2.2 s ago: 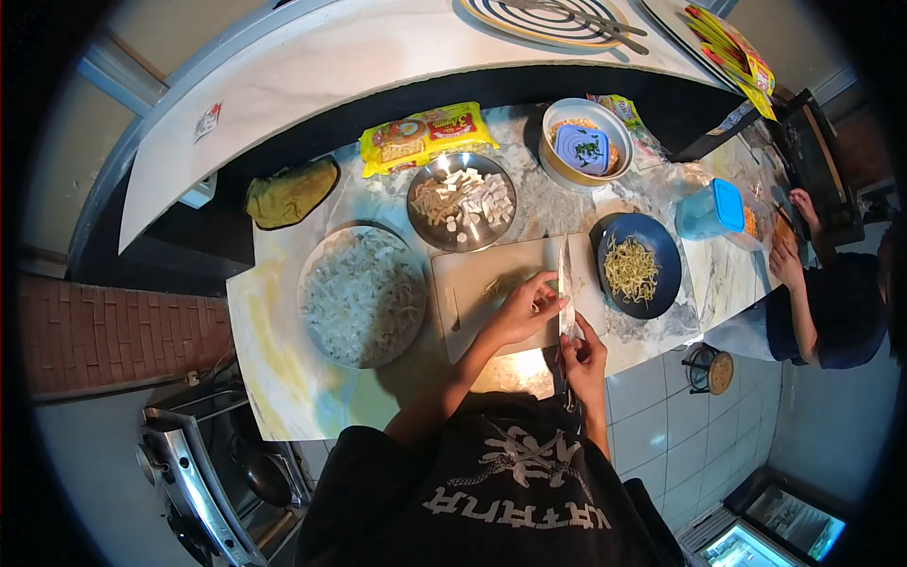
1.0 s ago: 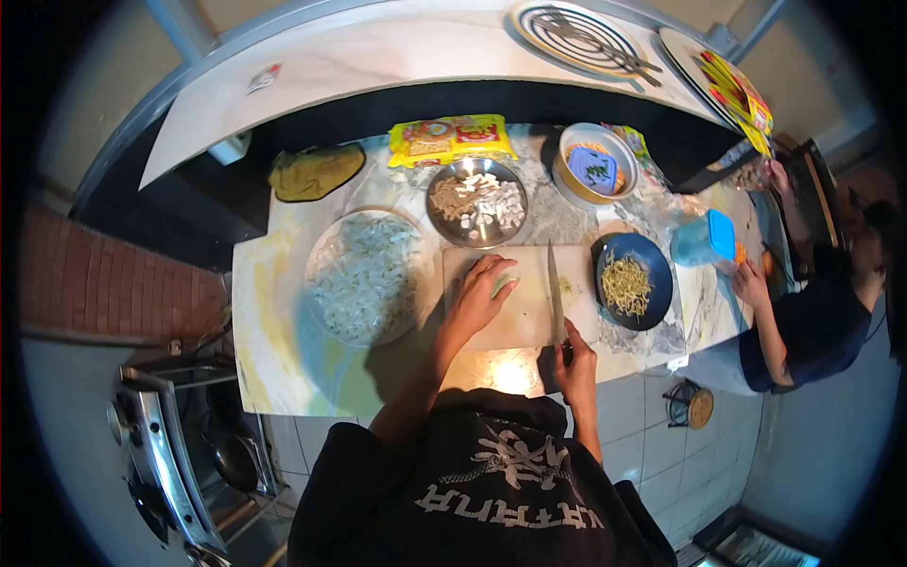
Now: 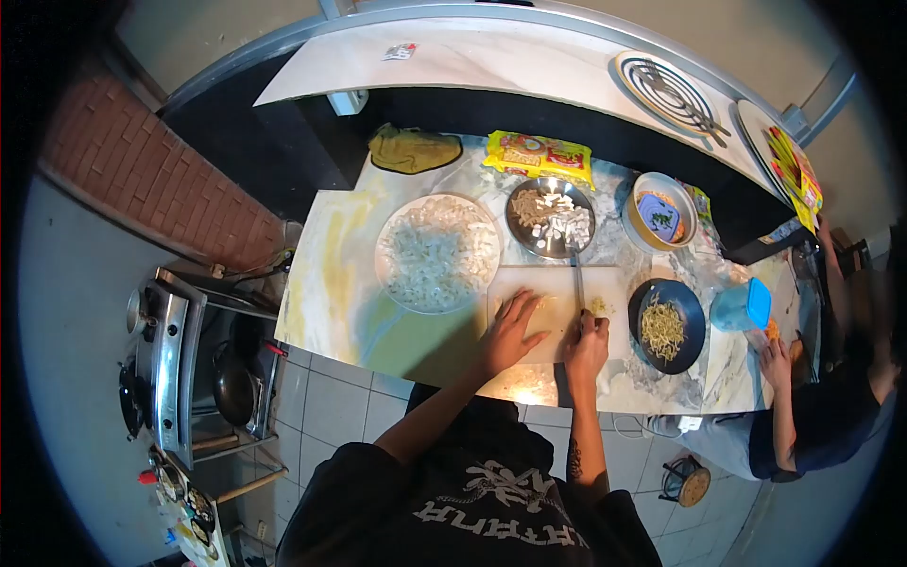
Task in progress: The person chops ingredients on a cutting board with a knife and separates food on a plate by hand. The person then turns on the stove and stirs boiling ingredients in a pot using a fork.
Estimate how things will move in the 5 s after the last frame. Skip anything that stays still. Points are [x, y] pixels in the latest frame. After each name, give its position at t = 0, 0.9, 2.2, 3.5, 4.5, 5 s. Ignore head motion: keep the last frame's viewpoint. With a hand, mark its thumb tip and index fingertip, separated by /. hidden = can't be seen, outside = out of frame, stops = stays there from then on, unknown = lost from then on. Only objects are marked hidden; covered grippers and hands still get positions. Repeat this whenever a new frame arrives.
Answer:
large round plate of white noodles: [438, 252] [438, 252] [437, 253] [374, 252] stops
left hand: [546, 330]/[540, 295] [434, 347]/[436, 338] [381, 284]/[379, 266] [337, 297]/[333, 287] [372, 289]/[354, 265] [365, 297]/[344, 265]
right hand: [579, 332]/[587, 308] [537, 305]/[539, 285] [501, 263]/[502, 246] [389, 261]/[379, 255] [404, 267]/[396, 231] [405, 281]/[397, 247]

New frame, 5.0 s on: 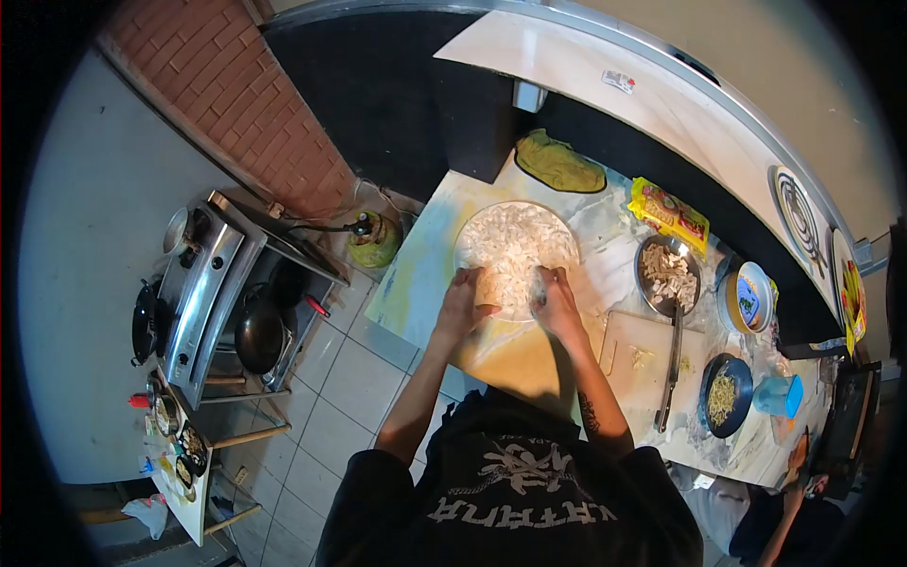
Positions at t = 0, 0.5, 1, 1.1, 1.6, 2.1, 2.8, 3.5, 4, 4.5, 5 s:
left hand: [493, 304]/[481, 264] [475, 287]/[470, 265] [275, 332]/[277, 323] [256, 343]/[258, 334] [217, 316]/[221, 312] [207, 291]/[213, 289] [238, 321]/[241, 317] [277, 332]/[281, 327] [280, 332]/[283, 327] [269, 331]/[273, 327] [264, 306]/[264, 297]
right hand: [537, 299]/[541, 264] [533, 277]/[534, 262] [295, 320]/[296, 324] [267, 325]/[269, 327] [223, 272]/[224, 264] [223, 264]/[225, 262] [225, 263]/[221, 260] [225, 262]/[219, 263] [221, 264]/[218, 263] [241, 282]/[241, 273] [279, 313]/[277, 310]

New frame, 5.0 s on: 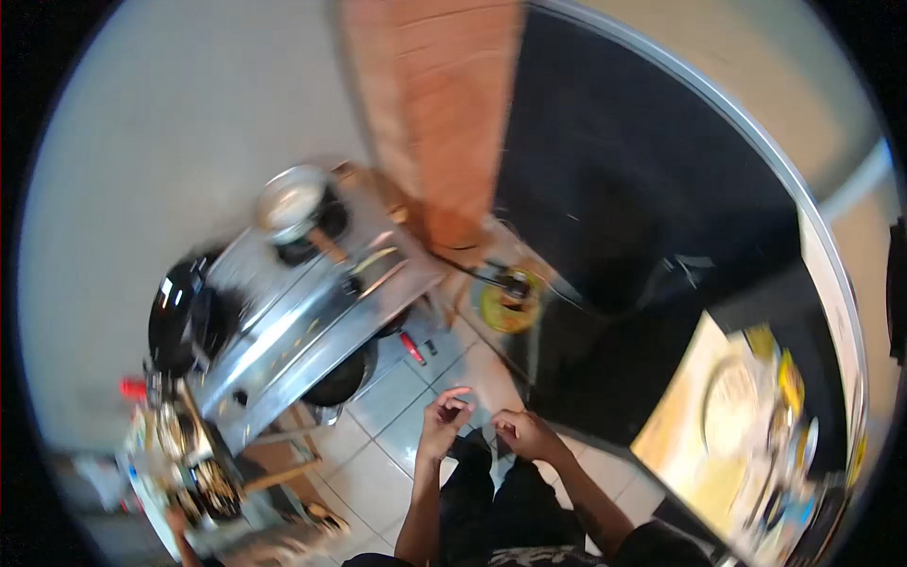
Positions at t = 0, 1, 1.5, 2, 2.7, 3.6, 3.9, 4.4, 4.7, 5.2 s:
metal fork: hidden hidden hidden hidden [864, 429] [728, 381] [579, 341] [386, 179] [331, 183] [295, 179]
left hand: [472, 404]/[468, 388] [706, 442]/[711, 414] [709, 430]/[711, 410] [737, 464]/[738, 456] [747, 464]/[745, 457] [590, 460]/[594, 445] [501, 417]/[507, 409] [341, 285]/[331, 280] [336, 251]/[350, 250] [336, 250]/[353, 252]
right hand: [500, 421]/[494, 414] [734, 501]/[738, 492] [734, 508]/[733, 503] [815, 487]/[813, 483] [857, 452]/[854, 451] [709, 434]/[702, 440] [619, 365]/[612, 382] [425, 185]/[428, 206] [345, 172]/[353, 183] [303, 173]/[306, 173]

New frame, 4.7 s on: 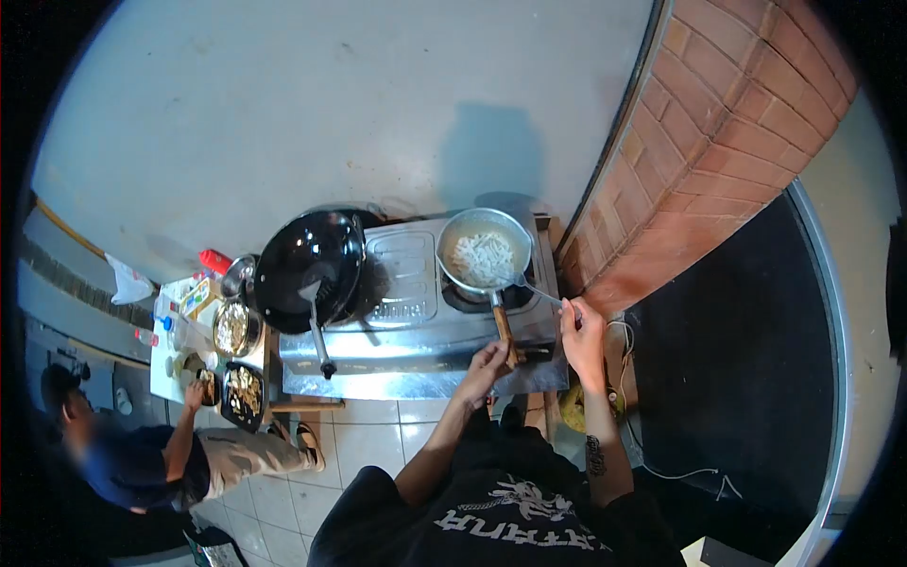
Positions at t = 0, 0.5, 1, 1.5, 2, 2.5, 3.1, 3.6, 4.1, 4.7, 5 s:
metal fork: [546, 295] [509, 248] [503, 263] [485, 258] [512, 255] [520, 259] [508, 276] [500, 273] [514, 265] [512, 277] [504, 267]
left hand: [506, 342]/[515, 341] [508, 343]/[519, 352] [506, 346]/[516, 354] [507, 346]/[517, 354] [509, 346]/[519, 348] [473, 351]/[481, 351] [439, 330]/[444, 340] [431, 317]/[441, 326] stops
right hand: [565, 298]/[565, 310] [522, 252]/[523, 249] [524, 267]/[524, 265] [497, 261]/[496, 255] [528, 260]/[529, 257] [541, 273]/[537, 270] [526, 285]/[524, 280] [521, 279]/[519, 275] [528, 272]/[527, 267] [534, 278]/[530, 276] [520, 279]/[518, 271]

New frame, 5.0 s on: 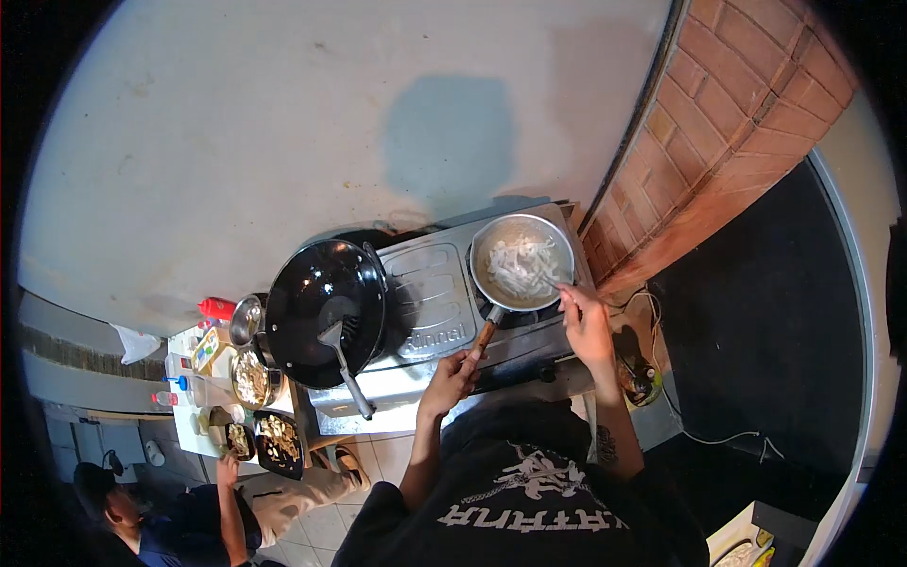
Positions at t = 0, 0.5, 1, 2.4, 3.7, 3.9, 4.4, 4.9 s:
metal fork: [550, 281] [563, 277] [577, 271] [549, 303] [563, 293] [537, 298] [559, 261] [543, 298]
left hand: [478, 349]/[487, 357] [479, 349]/[485, 357] [478, 350]/[470, 349] stops
right hand: [570, 292]/[565, 283] [579, 292]/[575, 285] [595, 285]/[592, 279] [572, 312]/[568, 300] [586, 296]/[585, 294] [560, 301]/[560, 296] [574, 268]/[573, 261] [567, 302]/[565, 296]

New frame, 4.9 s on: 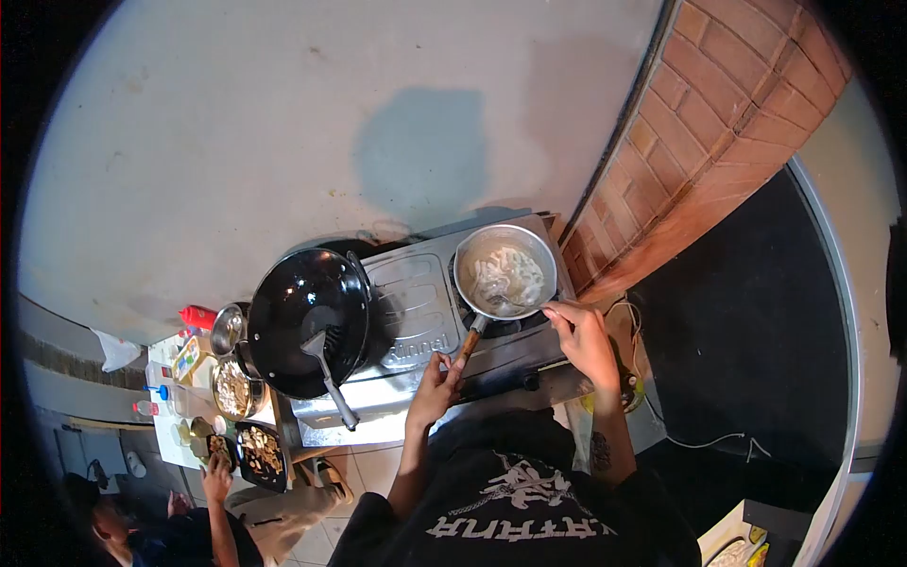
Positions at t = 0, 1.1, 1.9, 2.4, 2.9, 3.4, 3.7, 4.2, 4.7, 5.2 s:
metal fork: [527, 306] [524, 286] [517, 293] [540, 304] [553, 282] [539, 294] [535, 302] [548, 286] [558, 277] [532, 294]
right hand: [551, 310]/[549, 304] [537, 292]/[535, 283] [537, 299]/[534, 292] [566, 301]/[566, 298] [571, 286]/[569, 282] [571, 292]/[570, 297] [565, 295]/[562, 302] [579, 286]/[574, 291] [585, 284]/[580, 284] [567, 289]/[562, 299]

